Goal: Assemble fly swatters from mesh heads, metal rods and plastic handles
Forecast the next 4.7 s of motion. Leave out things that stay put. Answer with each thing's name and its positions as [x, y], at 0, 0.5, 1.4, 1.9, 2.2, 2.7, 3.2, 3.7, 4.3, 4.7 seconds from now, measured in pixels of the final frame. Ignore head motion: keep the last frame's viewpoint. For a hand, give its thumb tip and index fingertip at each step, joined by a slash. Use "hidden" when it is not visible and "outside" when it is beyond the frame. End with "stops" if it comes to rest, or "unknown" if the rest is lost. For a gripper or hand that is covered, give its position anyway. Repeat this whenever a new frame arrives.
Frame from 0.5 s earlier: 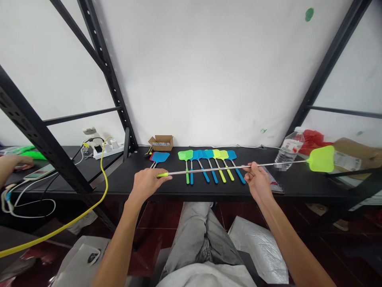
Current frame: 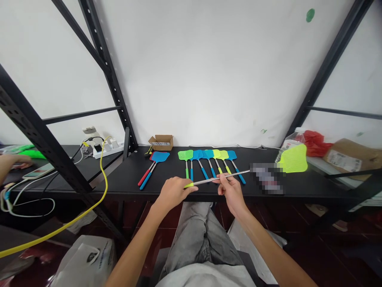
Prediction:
yellow-green fly swatter: [246, 171] [237, 166] [235, 168] [235, 169] [234, 170] [234, 171] [234, 173] [230, 177] [216, 169] [214, 174]
left hand: [198, 187]/[189, 191] [183, 179]/[179, 183] [180, 179]/[177, 182] [182, 180]/[177, 183] [182, 180]/[177, 183] [182, 180]/[176, 183] [195, 184]/[188, 187] [199, 187]/[190, 191] [185, 181]/[180, 189] [185, 182]/[184, 183]
right hand: [222, 174]/[217, 177] [241, 164]/[234, 165] [246, 163]/[244, 166] [241, 165]/[239, 168] [238, 166]/[236, 169] [235, 168]/[232, 171] [222, 173]/[218, 176] [215, 178]/[211, 179] [263, 160]/[250, 158] [243, 164]/[238, 162]

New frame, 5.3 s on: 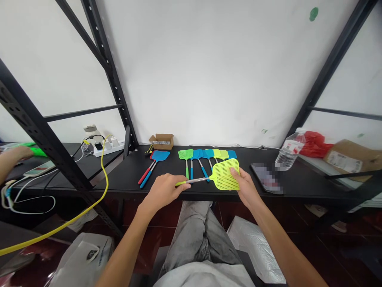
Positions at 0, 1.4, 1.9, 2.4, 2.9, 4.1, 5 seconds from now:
yellow-green fly swatter: [210, 178] [178, 163] stops
blue fly swatter: [152, 167] [152, 167] [152, 167] [156, 167] [164, 156] [226, 176] [224, 173]
left hand: [189, 184]/[188, 185] [179, 176]/[178, 172] [151, 176]/[147, 174] [153, 176]/[148, 178] [161, 169]/[158, 174] [207, 186]/[206, 186] [196, 182]/[195, 183]
right hand: [233, 169]/[226, 168] [236, 167]/[232, 164] [233, 169]/[229, 166] [230, 169]/[225, 168] [227, 171]/[222, 170] [222, 175]/[216, 178] [233, 168]/[229, 171]

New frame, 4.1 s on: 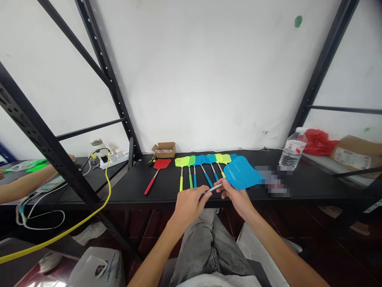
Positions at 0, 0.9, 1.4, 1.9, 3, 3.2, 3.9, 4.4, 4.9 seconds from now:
blue fly swatter: [227, 182] [225, 179] [231, 176] [225, 185] [233, 176] [242, 178] [245, 173] [249, 171] [251, 171]
left hand: [210, 193]/[209, 193] [200, 189]/[199, 190] [197, 188]/[197, 188] [210, 194]/[207, 198] [202, 190]/[202, 190] [209, 194]/[208, 194] [204, 191]/[202, 197] [196, 190]/[197, 192] [191, 191]/[192, 191]
right hand: [224, 181]/[219, 184] [235, 172]/[232, 176] [240, 169]/[235, 172] [214, 187]/[212, 192] [231, 174]/[227, 177] [216, 185]/[211, 189] [226, 177]/[222, 183] [240, 169]/[236, 174] [247, 167]/[243, 172]

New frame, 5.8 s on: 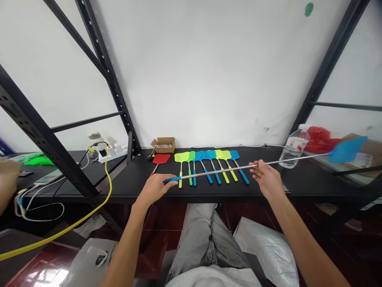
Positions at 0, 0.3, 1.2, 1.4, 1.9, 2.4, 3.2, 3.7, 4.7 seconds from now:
blue fly swatter: [255, 165] [256, 165] [250, 167] [248, 169] [249, 171] [249, 170] [242, 166] [238, 169] [235, 176]
left hand: [177, 181]/[178, 181] [178, 181]/[178, 180] [191, 183]/[191, 183] [191, 183]/[191, 183] [204, 188]/[202, 191] [201, 188]/[200, 187] [192, 183]/[192, 184] [189, 183]/[188, 184] [200, 186]/[197, 186]
right hand: [258, 160]/[255, 163] [258, 161]/[255, 164] [242, 165]/[239, 170] [238, 167]/[235, 172] [224, 175]/[219, 179] [222, 175]/[217, 177] [244, 164]/[244, 164] [241, 167]/[243, 167] [221, 177]/[221, 179]

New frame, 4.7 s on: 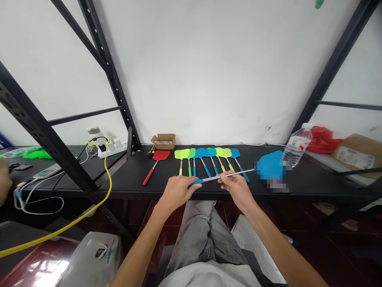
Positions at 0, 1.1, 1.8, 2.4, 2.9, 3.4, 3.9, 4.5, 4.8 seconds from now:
blue fly swatter: [235, 174] [230, 166] [218, 169] [212, 167] [172, 163] [173, 166] stops
red fly swatter: [155, 166] [155, 166] [155, 166] [155, 166] [155, 166] [155, 166] [155, 168] [148, 163] [179, 153]
left hand: [200, 183]/[197, 183] [191, 179]/[189, 183] [195, 179]/[193, 182] [190, 176]/[192, 172] [172, 173]/[175, 169] [171, 173]/[173, 170] [153, 177]/[151, 174] [145, 173]/[141, 174] [166, 165]/[167, 164]
right hand: [222, 175]/[222, 176] [274, 155]/[272, 153] [243, 164]/[240, 166] [234, 166]/[230, 169] [229, 169]/[223, 169] [229, 170]/[222, 170] stops

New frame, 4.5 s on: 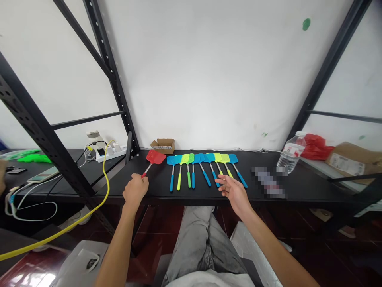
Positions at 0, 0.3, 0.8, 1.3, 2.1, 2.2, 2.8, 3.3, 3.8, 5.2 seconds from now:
red fly swatter: [148, 167] [179, 158] [221, 174] [220, 182] [230, 176] [230, 176] [224, 183] [223, 182] [229, 178] [231, 181]
left hand: [144, 178]/[140, 179] [166, 170]/[167, 169] [201, 188]/[201, 188] [211, 193]/[209, 195] [207, 192]/[201, 201] [206, 191]/[201, 198] [211, 194]/[208, 195] [210, 192]/[208, 195] [206, 190]/[203, 195] [204, 193]/[200, 198]
right hand: [226, 176]/[220, 177] [226, 176]/[219, 177] [225, 176]/[220, 175] [215, 185]/[213, 184] [237, 171]/[236, 172] [239, 170]/[239, 171] [213, 185]/[209, 187] [217, 180]/[213, 186] [231, 172]/[227, 178] [217, 182]/[213, 187]

